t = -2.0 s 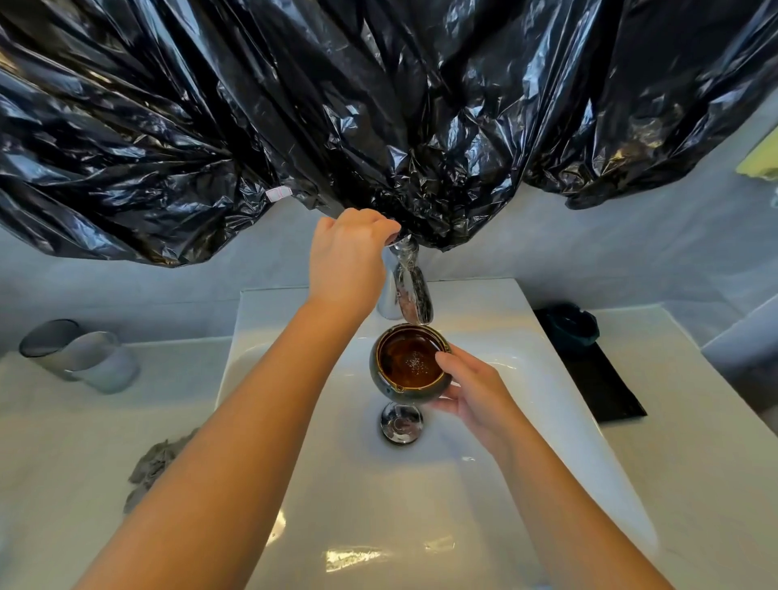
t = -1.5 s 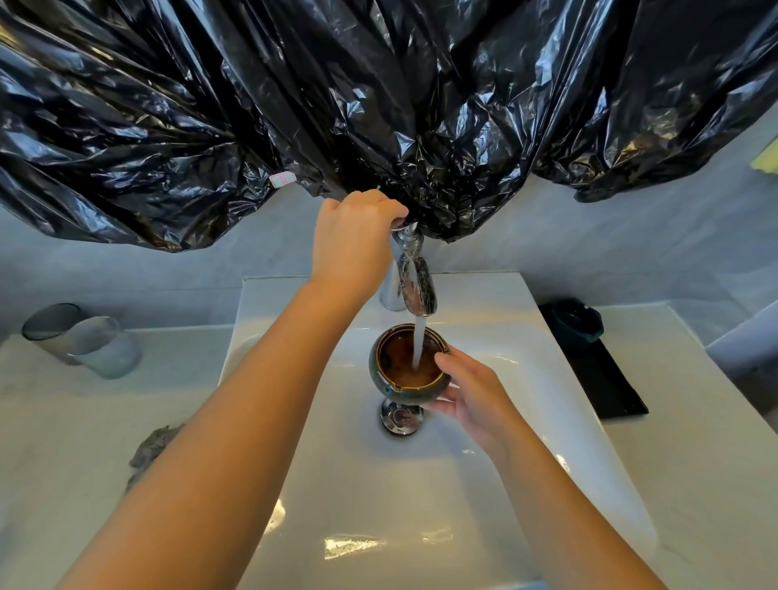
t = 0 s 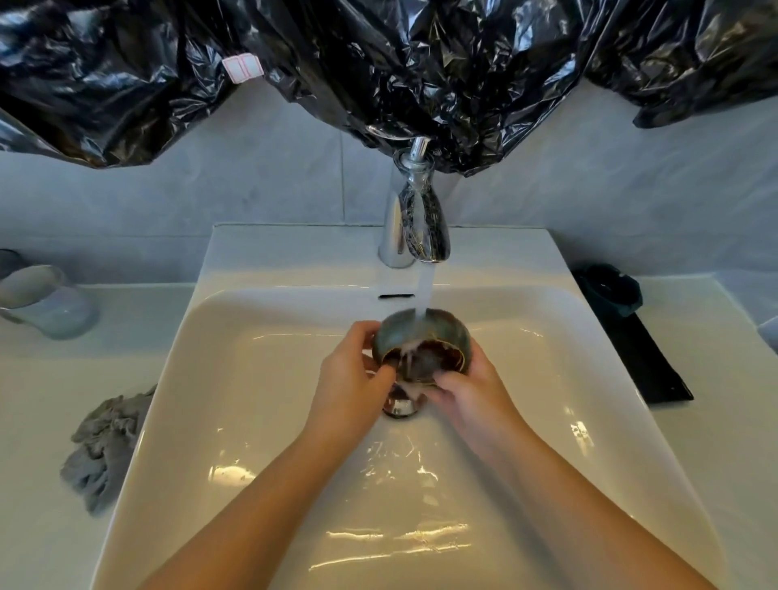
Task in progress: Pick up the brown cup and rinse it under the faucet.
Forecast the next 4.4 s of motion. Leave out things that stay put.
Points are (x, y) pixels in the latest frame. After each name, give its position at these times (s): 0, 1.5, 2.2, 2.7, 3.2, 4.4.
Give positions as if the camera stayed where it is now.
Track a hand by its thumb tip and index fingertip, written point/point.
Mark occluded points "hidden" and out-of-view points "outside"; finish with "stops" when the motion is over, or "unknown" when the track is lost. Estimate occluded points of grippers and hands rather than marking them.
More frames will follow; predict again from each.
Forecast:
brown and green ceramic cup: (421, 347) (431, 364) (421, 339) (425, 330) (420, 343) (419, 355)
left hand: (389, 359)/(389, 329) (393, 352)/(424, 365) (449, 372)/(439, 376) (458, 358)/(440, 365) (449, 359)/(431, 376) (439, 399)/(448, 346)
right hand: (429, 377)/(428, 330) (456, 323)/(439, 329) (451, 324)/(407, 327) (455, 305)/(401, 318) (448, 311)/(394, 326) (449, 318)/(402, 329)

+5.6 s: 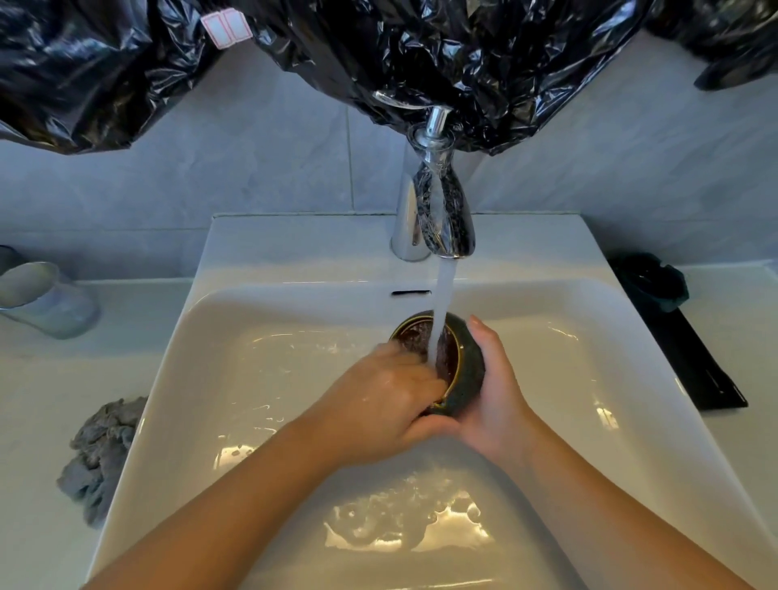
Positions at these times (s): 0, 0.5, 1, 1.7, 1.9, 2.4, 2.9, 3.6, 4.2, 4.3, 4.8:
brown and green ceramic cup: (439, 362) (433, 361) (463, 344) (405, 339) (415, 342) (434, 352) (436, 360) (429, 373) (431, 362) (429, 363) (438, 371)
left hand: (459, 410)/(429, 405) (445, 411)/(420, 379) (463, 397)/(456, 381) (445, 402)/(430, 367) (434, 402)/(438, 383) (457, 396)/(434, 400) (413, 358)/(413, 344) (394, 334)/(385, 341) (452, 417)/(450, 411) (437, 417)/(450, 408) (431, 324)/(465, 328)
right hand: (472, 317)/(414, 331) (461, 316)/(411, 325) (496, 307)/(430, 311) (439, 328)/(397, 323) (446, 328)/(401, 323) (465, 318)/(408, 330) (461, 322)/(402, 331) (432, 359)/(421, 332) (445, 343)/(436, 326) (439, 341)/(424, 330) (437, 308)/(419, 319)

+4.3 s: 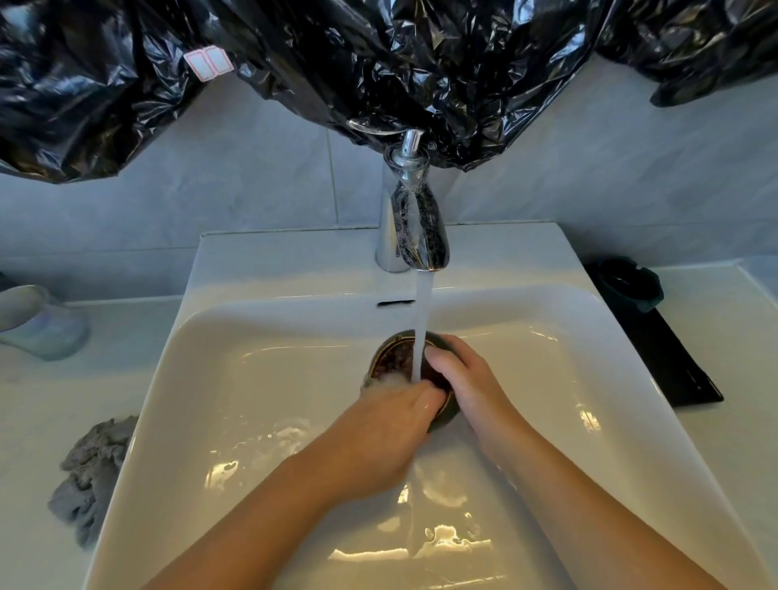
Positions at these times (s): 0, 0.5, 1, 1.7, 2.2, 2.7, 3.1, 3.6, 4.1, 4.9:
brown and green ceramic cup: (415, 371) (422, 379) (404, 378) (408, 374) (406, 359) (413, 357) (434, 345) (418, 341) (431, 360) (416, 345)
left hand: (424, 423)/(436, 414) (413, 333)/(446, 336) (393, 318)/(428, 353) (366, 321)/(401, 359) (361, 311)/(393, 323) (394, 314)/(407, 328) (456, 384)/(436, 392) (455, 383)/(432, 383) (459, 408)/(450, 356) (454, 391)/(429, 390)
right hand: (423, 349)/(409, 339) (419, 318)/(403, 329) (414, 317)/(390, 331) (422, 318)/(410, 338) (437, 317)/(400, 327) (450, 319)/(423, 327) (462, 300)/(413, 324) (445, 310)/(402, 318) (450, 315)/(405, 329) (447, 326)/(396, 329)

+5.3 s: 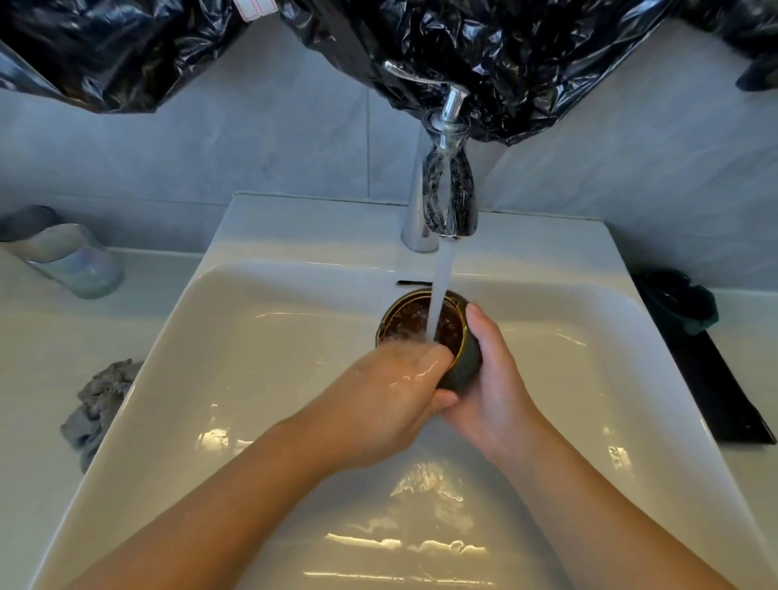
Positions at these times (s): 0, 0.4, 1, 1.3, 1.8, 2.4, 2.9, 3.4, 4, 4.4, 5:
brown and green ceramic cup: (430, 337) (433, 337) (435, 350) (434, 349) (442, 340) (443, 347) (436, 348) (427, 332) (443, 341) (423, 352) (445, 343)
left hand: (455, 386)/(431, 385) (452, 381)/(424, 382) (453, 382)/(432, 372) (454, 401)/(429, 391) (467, 387)/(442, 392) (391, 386)/(407, 389) (400, 397)/(395, 353) (444, 392)/(458, 367) (466, 398)/(460, 383) (394, 351)/(394, 333) (433, 388)/(432, 322)
right hand: (466, 305)/(406, 312) (472, 303)/(411, 309) (486, 300)/(417, 309) (478, 302)/(414, 314) (483, 311)/(419, 313) (479, 312)/(420, 316) (469, 309)/(408, 308) (461, 310)/(406, 309) (481, 314)/(417, 315) (433, 335)/(410, 319) (453, 320)/(432, 312)

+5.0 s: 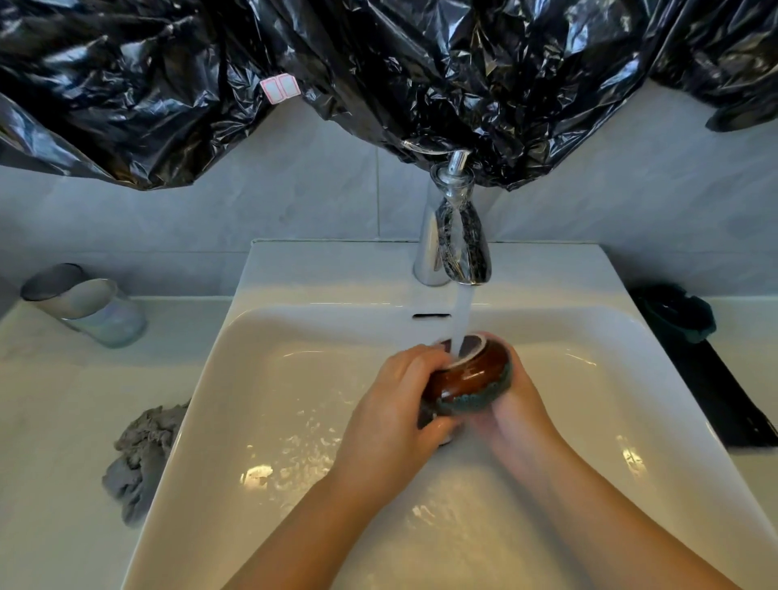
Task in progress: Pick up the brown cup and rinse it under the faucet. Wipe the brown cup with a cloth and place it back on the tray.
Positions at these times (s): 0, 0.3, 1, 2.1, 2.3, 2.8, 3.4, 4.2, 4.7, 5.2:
brown and green ceramic cup: (466, 373) (453, 371) (440, 371) (437, 353) (434, 363) (441, 359) (422, 371) (423, 382) (394, 419) (459, 401)
crumpled grey cloth: (142, 460) (142, 460) (142, 460) (142, 460) (142, 460) (142, 460) (142, 460) (162, 433) (162, 397) (448, 422)
chrome faucet lever: (430, 150) (430, 150) (430, 150) (430, 150) (430, 150) (433, 160) (415, 171) stops
left hand: (458, 417)/(454, 357) (467, 412)/(450, 333) (480, 433)/(423, 322) (402, 344)/(430, 323) (394, 337)/(419, 330) (400, 237)/(420, 169) (396, 371)/(422, 368) (146, 420)/(162, 403) (127, 430)/(128, 383) (447, 471)/(445, 400)
right hand: (469, 349)/(449, 342) (497, 336)/(430, 334) (479, 330)/(443, 348) (486, 339)/(445, 331) (474, 341)/(436, 333) (484, 340)/(444, 327) (465, 350)/(437, 361) (430, 407)/(425, 324) (393, 438)/(399, 353) (464, 385)/(462, 345)

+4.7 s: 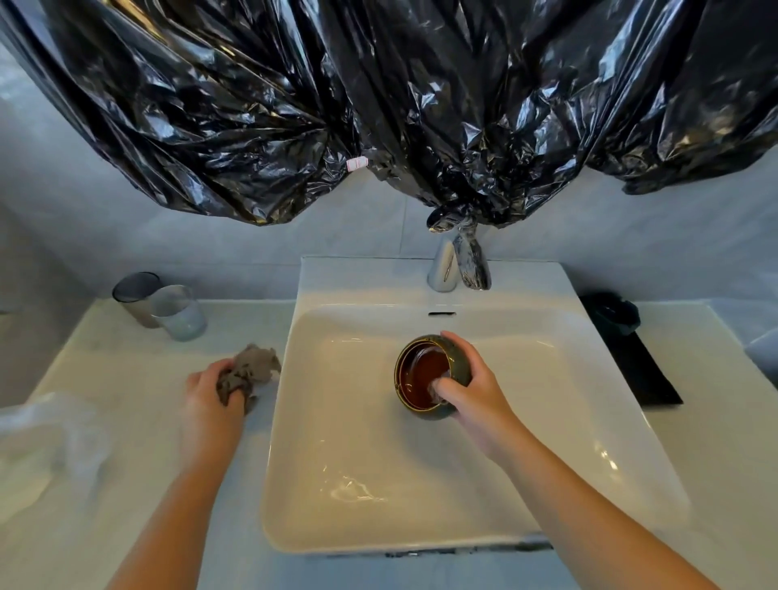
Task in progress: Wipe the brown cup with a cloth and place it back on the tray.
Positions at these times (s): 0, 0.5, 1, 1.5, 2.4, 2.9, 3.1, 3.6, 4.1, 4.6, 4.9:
brown and green ceramic cup: (432, 376) (471, 366) (493, 368) (474, 356) (466, 357) (477, 371) (473, 369) (477, 378) (473, 373) (477, 366) (484, 354)
crumpled grey cloth: (248, 373) (467, 378) (482, 371) (459, 364) (450, 369) (455, 383) (449, 379) (450, 385) (449, 382) (449, 380) (455, 359)
left hand: (234, 394)/(231, 361) (469, 400)/(464, 363) (520, 399)/(505, 368) (499, 371)/(483, 354) (486, 382)/(477, 360) (495, 386)/(484, 367) (489, 384)/(482, 363) (491, 390)/(485, 371) (489, 387)/(483, 369) (494, 383)/(481, 362) (461, 346)/(458, 333)
right hand: (432, 387)/(433, 335) (474, 355)/(471, 331) (492, 337)/(465, 363) (474, 337)/(451, 330) (471, 348)/(442, 337) (476, 356)/(453, 341) (472, 359)/(449, 337) (471, 363)/(450, 348) (474, 349)/(445, 343) (472, 364)/(454, 332) (491, 344)/(461, 319)

